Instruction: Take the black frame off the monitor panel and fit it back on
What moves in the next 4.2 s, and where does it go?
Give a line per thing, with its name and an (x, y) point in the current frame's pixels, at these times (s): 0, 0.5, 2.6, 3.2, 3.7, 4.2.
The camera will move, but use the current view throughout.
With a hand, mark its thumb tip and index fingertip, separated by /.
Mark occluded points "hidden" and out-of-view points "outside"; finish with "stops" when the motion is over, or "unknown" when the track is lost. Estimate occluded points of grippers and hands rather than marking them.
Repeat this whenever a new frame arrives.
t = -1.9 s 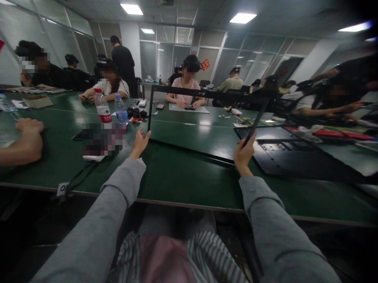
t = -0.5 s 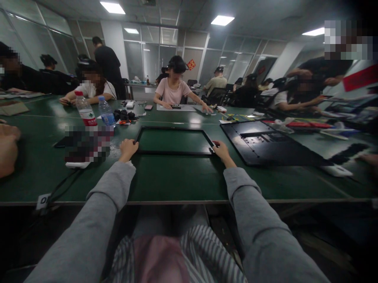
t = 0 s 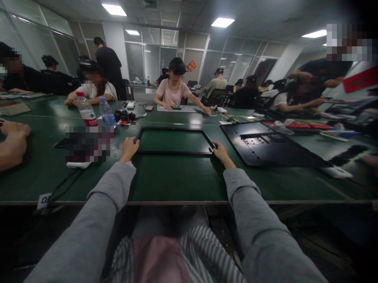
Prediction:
black rectangular bezel frame: (175, 141) (178, 140) (172, 110) (180, 133) stops
black monitor panel: (266, 145) (266, 145) (203, 132) (180, 134) stops
left hand: (139, 140)/(137, 139) (158, 153)/(152, 149) (151, 136)/(145, 137) (152, 143)/(148, 141) (151, 144)/(147, 142) (141, 136)/(137, 133)
right hand: (213, 150)/(211, 143) (216, 149)/(214, 142) (217, 140)/(224, 131) (219, 135)/(220, 135) (215, 142)/(216, 137) unknown

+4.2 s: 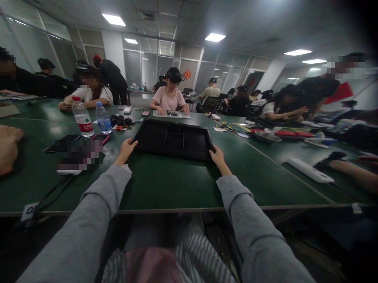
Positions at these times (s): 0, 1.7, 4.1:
black monitor panel: (174, 141) (175, 145) (252, 149)

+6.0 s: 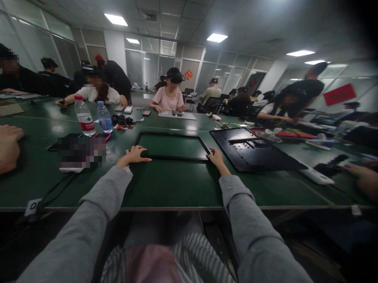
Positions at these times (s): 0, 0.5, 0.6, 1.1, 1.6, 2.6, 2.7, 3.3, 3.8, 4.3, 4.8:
black rectangular bezel frame: (172, 147) (170, 143) (170, 142) (176, 126) (167, 105) (180, 123) (178, 128) (176, 139) stops
black monitor panel: (252, 150) (252, 150) (252, 150) (251, 149) (250, 148) (176, 142) stops
left hand: (151, 159)/(147, 152) (150, 152)/(144, 150) (149, 151)/(144, 150) (148, 144)/(143, 145) (140, 137)/(137, 140) (148, 143)/(141, 141) (148, 144)/(141, 142) (150, 153)/(146, 150) (149, 150)/(147, 150) (140, 144)/(138, 141) (138, 145)/(138, 145)
right hand: (210, 155)/(209, 149) (209, 147)/(206, 147) (212, 146)/(208, 146) (256, 161)/(272, 161) (246, 159)/(261, 158) (220, 142)/(218, 142) (226, 139)/(219, 141) (213, 149)/(213, 143) (209, 147)/(211, 144) (211, 150)/(211, 146) (214, 151)/(213, 147)

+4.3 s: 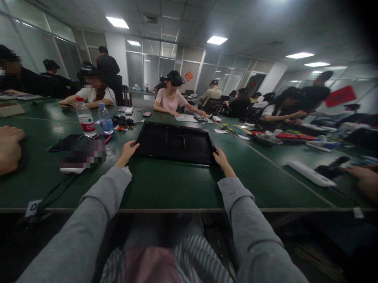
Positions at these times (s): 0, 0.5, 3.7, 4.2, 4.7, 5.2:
black rectangular bezel frame: (176, 142) (176, 143) (256, 151) (256, 142) (256, 132) (209, 127)
black monitor panel: (176, 143) (176, 143) (253, 152) stops
left hand: (140, 144)/(138, 142) (139, 146)/(138, 145) (132, 144)/(133, 141) unknown
right hand: (211, 151)/(212, 147) (214, 152)/(214, 148) (251, 159)/(259, 151) unknown

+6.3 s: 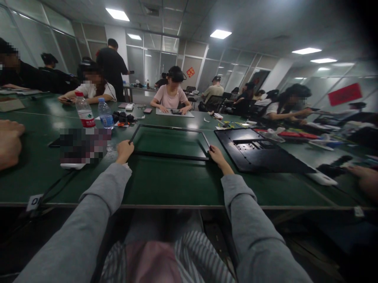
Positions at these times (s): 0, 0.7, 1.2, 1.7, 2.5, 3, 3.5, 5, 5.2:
black rectangular bezel frame: (171, 142) (174, 146) (174, 144) (175, 143) (173, 101) (172, 101) (180, 120) (173, 140) (173, 142)
black monitor panel: (258, 151) (258, 151) (258, 151) (258, 151) (252, 148) (218, 139) (178, 142) (173, 141) (173, 143)
left hand: (132, 143)/(131, 144) (140, 145)/(137, 145) (152, 149)/(147, 144) (153, 150)/(147, 148) (146, 135)/(142, 137) (145, 134)/(140, 136) (149, 141)/(144, 140) (136, 141)/(135, 141) (134, 141)/(132, 142)
right hand: (208, 152)/(208, 145) (212, 153)/(211, 149) (212, 155)/(210, 147) (216, 152)/(216, 145) (243, 154)/(260, 148) (221, 152)/(237, 148) (223, 140)/(220, 140) (211, 150)/(212, 144) (209, 150)/(210, 144)

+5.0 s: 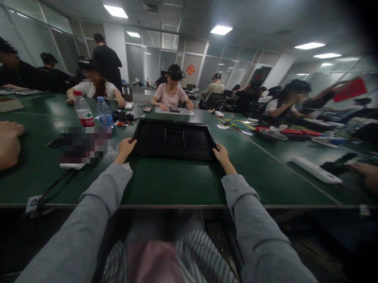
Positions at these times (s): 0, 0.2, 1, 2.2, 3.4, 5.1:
black rectangular bezel frame: (174, 139) (174, 141) (186, 139) hidden (173, 140) (177, 139)
black monitor panel: (174, 140) (174, 142) (186, 140) (255, 148) stops
left hand: (136, 140)/(135, 140) (134, 140)/(132, 141) (130, 139)/(128, 136) (129, 141)/(128, 136) (133, 143)/(133, 144) (150, 149)/(147, 147)
right hand: (212, 148)/(213, 143) (211, 149)/(211, 143) (220, 146)/(221, 140) unknown

